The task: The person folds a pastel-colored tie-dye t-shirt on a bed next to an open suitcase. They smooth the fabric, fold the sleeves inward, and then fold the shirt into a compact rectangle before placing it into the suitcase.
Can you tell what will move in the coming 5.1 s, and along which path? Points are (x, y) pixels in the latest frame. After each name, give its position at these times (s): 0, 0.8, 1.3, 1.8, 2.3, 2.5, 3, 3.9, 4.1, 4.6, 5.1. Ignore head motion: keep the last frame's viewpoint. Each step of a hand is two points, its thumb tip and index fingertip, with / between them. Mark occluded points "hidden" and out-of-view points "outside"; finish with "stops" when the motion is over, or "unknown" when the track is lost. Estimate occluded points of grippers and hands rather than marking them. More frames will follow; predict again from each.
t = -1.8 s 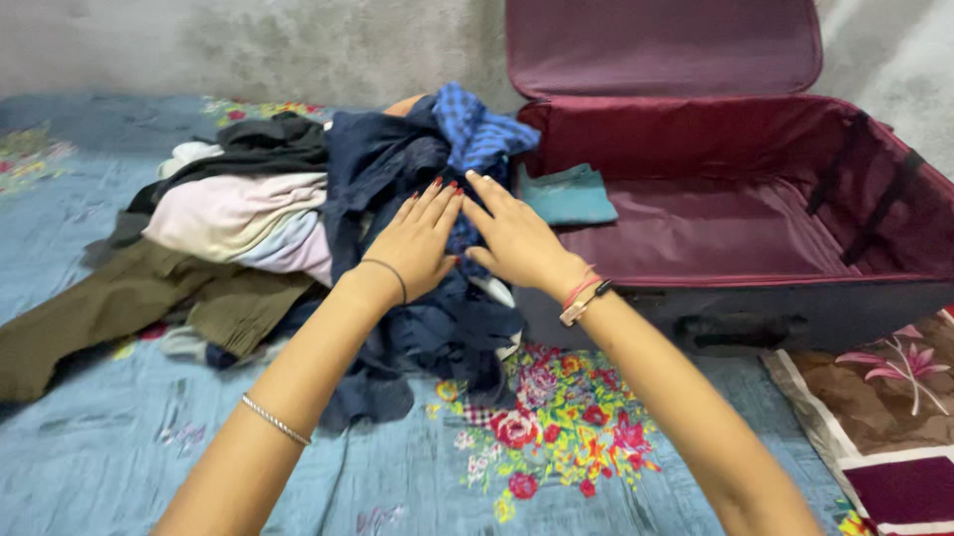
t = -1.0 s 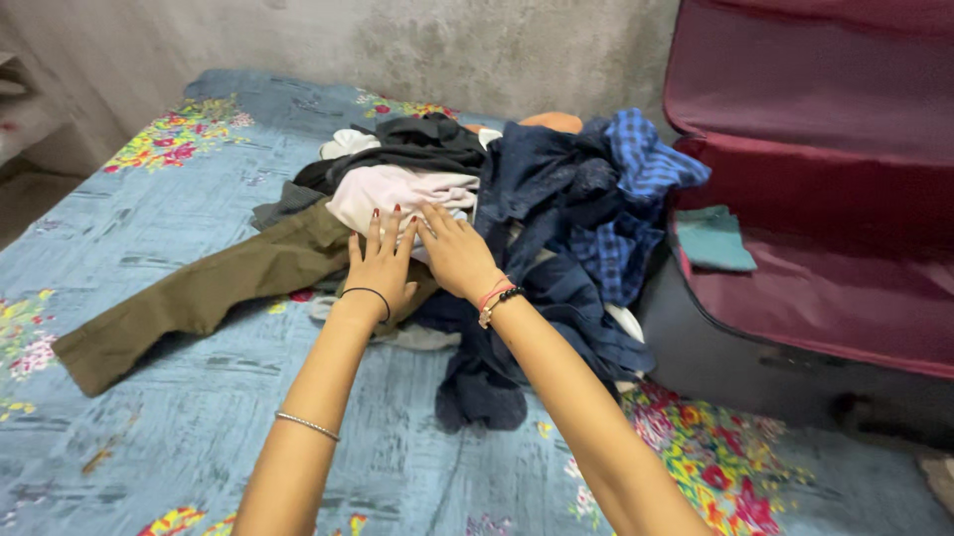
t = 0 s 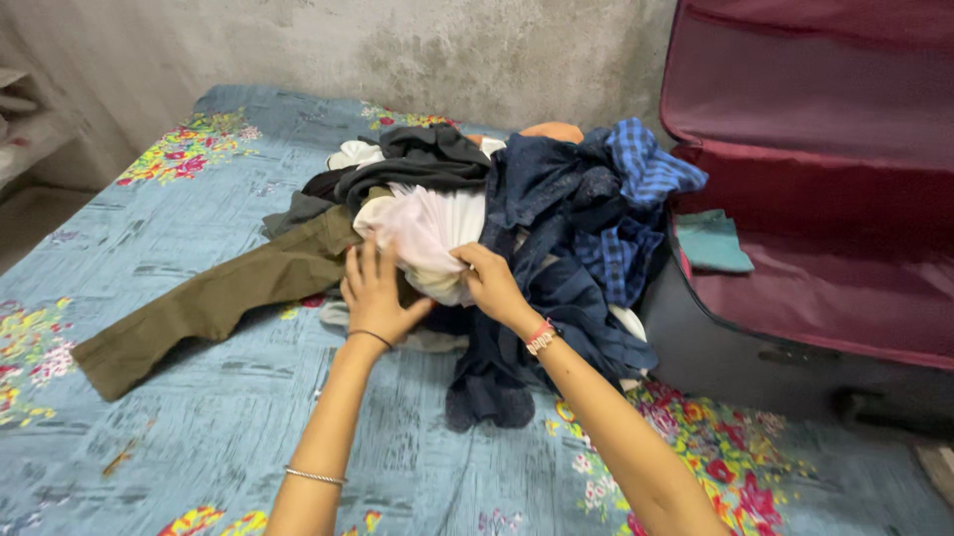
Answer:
pastel tie-dye t-shirt: (425, 238) (459, 395) (471, 433) (439, 465) (429, 473) (439, 483) (440, 486) (496, 502) (558, 482) (589, 472) (603, 475)
left hand: (427, 307)/(390, 243) (478, 439)/(437, 395) (463, 473)/(456, 445) (443, 469)/(400, 443) (401, 471)/(343, 460) (422, 476)/(350, 445) (408, 459)/(431, 395) (386, 446)/(358, 419) (422, 445)/(413, 403) (421, 455)/(400, 413) (395, 482)/(400, 464)
right hand: (468, 273)/(452, 254) outside (514, 436)/(527, 401) outside/(454, 525) (476, 483)/(499, 418) (480, 519)/(477, 450) (479, 520)/(454, 431) (653, 489)/(664, 486) (756, 458)/(770, 470) (687, 493)/(688, 475) (529, 453)/(530, 431)

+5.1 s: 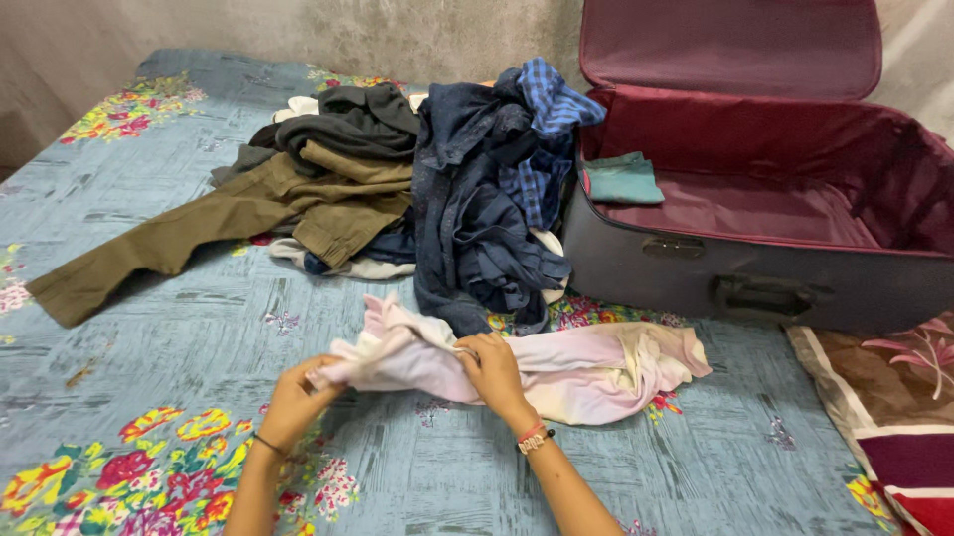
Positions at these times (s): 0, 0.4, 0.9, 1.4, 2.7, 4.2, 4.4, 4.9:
pastel tie-dye t-shirt: (522, 365) (488, 392) (473, 408) (472, 391) (462, 363) (435, 356) (434, 360) (456, 414)
left hand: (345, 384)/(350, 369) (301, 402)/(310, 394) (349, 351)/(347, 340) (344, 290)/(338, 293) (337, 405)/(325, 385) (319, 426)/(324, 405) (316, 426)/(317, 400) (359, 458)/(355, 431)
right hand: (460, 352)/(462, 336) (456, 465)/(441, 461) (481, 371)/(481, 357) (495, 339)/(492, 331) (419, 427)/(426, 412) (615, 421)/(593, 398) (627, 421)/(608, 406) (650, 440)/(643, 414)

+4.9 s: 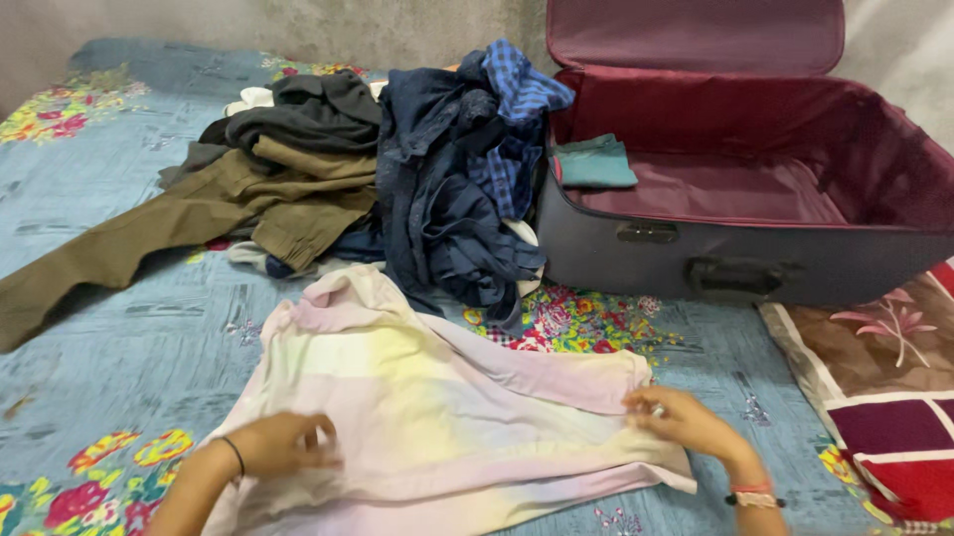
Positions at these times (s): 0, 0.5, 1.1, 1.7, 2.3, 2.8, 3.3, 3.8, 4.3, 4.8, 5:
pastel tie-dye t-shirt: (432, 417) (454, 403) (458, 393) (457, 395) (459, 382) (458, 370) (454, 380) (444, 387) (442, 387) stops
left hand: (332, 472)/(328, 442) (326, 315)/(311, 305) (345, 302)/(335, 282) (331, 327)/(319, 303) (312, 280)/(326, 280) (336, 310)/(324, 270) (343, 312)/(318, 268) (410, 404)/(389, 353) (431, 407)/(421, 368) (447, 430)/(429, 424) (448, 401)/(429, 399)
right hand: (629, 429)/(622, 402) (630, 364)/(624, 357) (623, 331)/(617, 323) (613, 333)/(619, 322) (648, 300)/(650, 294) (591, 316)/(591, 291) (584, 315)/(591, 288) (603, 342)/(601, 321) (616, 415)/(617, 395) (638, 374)/(647, 370) (632, 381)/(639, 364)

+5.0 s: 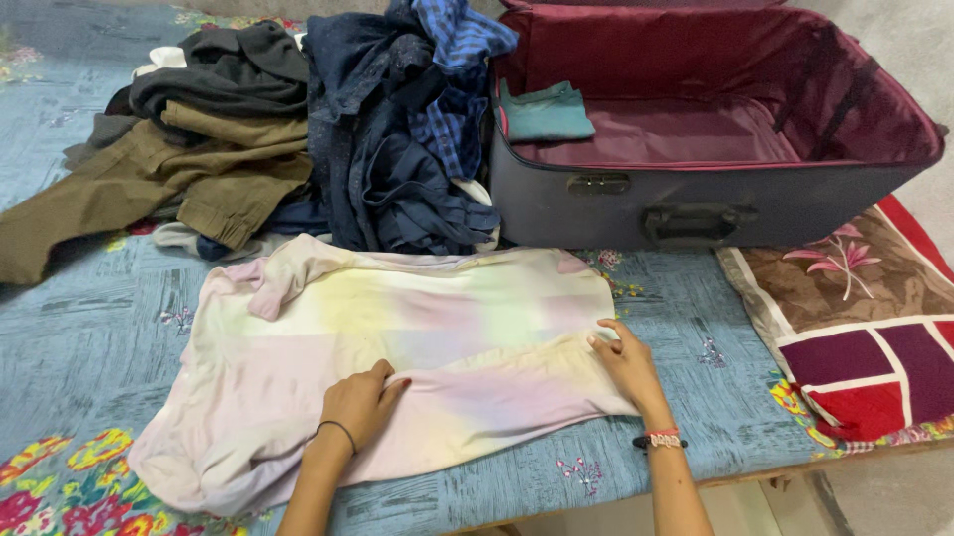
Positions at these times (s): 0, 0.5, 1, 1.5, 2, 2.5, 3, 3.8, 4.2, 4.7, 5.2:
pastel tie-dye t-shirt: (395, 372) (398, 369) (402, 365) (402, 368) (407, 369) (402, 370) (416, 372) stops
left hand: (407, 382)/(388, 381) (413, 390)/(391, 388) (420, 401)/(403, 400) (352, 429)/(328, 418) (285, 417)/(270, 387) (319, 434)/(295, 379) (250, 478)/(223, 450) (234, 447)/(197, 451) (158, 453)/(130, 454) (146, 466)/(127, 450) (146, 462)/(141, 449)
right hand: (593, 342)/(600, 324) (609, 366)/(607, 332) (466, 395)/(453, 367) (438, 391)/(427, 384) (438, 393)/(428, 382) (321, 420)/(327, 401) (343, 400)/(370, 412) (321, 418)/(318, 398) (278, 314)/(277, 299) (255, 321)/(264, 307) (248, 470)/(243, 454)

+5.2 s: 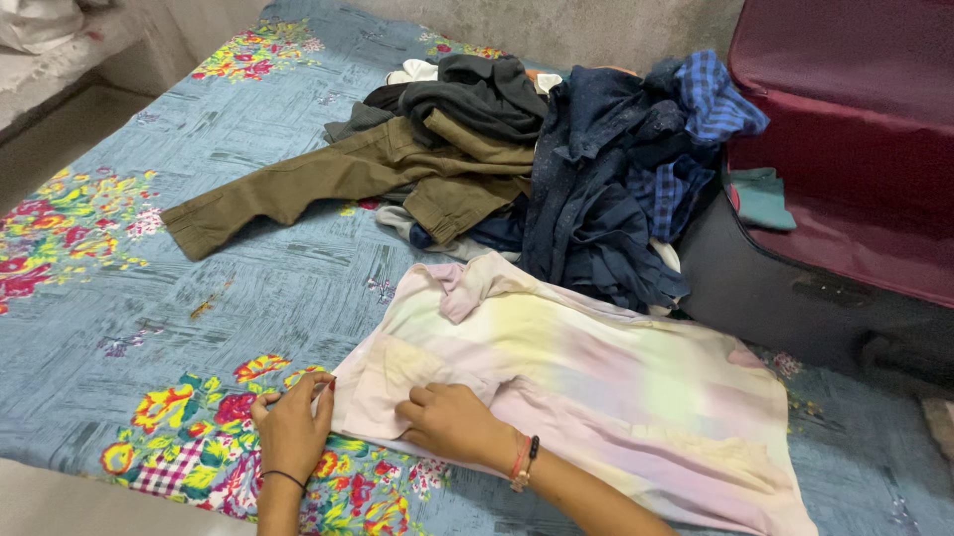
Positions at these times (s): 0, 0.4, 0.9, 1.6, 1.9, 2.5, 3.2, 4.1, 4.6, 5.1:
left hand: (329, 391)/(328, 379) (329, 393)/(326, 384) (364, 389)/(339, 396) (344, 360)/(338, 353) (383, 301)/(375, 296) (391, 281)/(376, 273) (450, 316)/(438, 300) (413, 356)/(410, 330) (408, 353)/(398, 322) (510, 391)/(507, 374)
right hand: (408, 433)/(409, 417) (472, 451)/(463, 430) (467, 441)/(466, 429) (474, 426)/(473, 415) (496, 357)/(495, 335) (497, 351)/(498, 322) (497, 348)/(499, 322) (523, 385)/(507, 364) (520, 382)/(520, 378) (524, 388)/(527, 378)

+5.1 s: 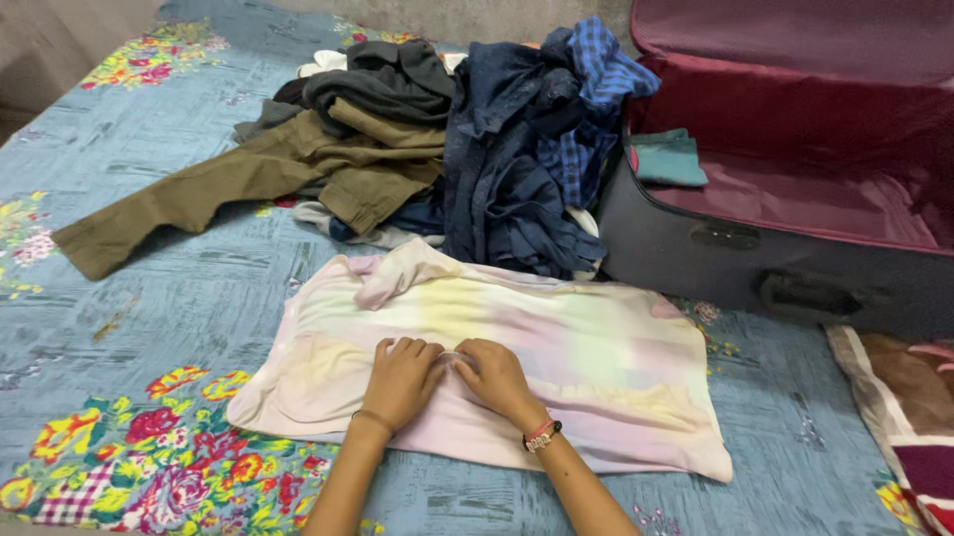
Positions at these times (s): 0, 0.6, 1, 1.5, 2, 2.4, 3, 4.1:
pastel tie-dye t-shirt: (484, 365) (470, 358) (467, 357) (466, 358) (469, 354) (466, 355) (477, 361) (476, 359)
left hand: (442, 369)/(438, 354) (431, 347)/(428, 344) (435, 349)/(430, 344) (579, 473)/(596, 427) (589, 461)/(623, 433) (593, 469)/(620, 446) (578, 436)/(568, 387) (579, 447)/(566, 392)
right hand: (456, 365)/(459, 355) (641, 408)/(645, 387) (687, 365)/(701, 360) (699, 428)/(704, 405) (720, 412)/(736, 389) (718, 457)/(717, 424) (586, 420)/(601, 379) (602, 421)/(621, 381)

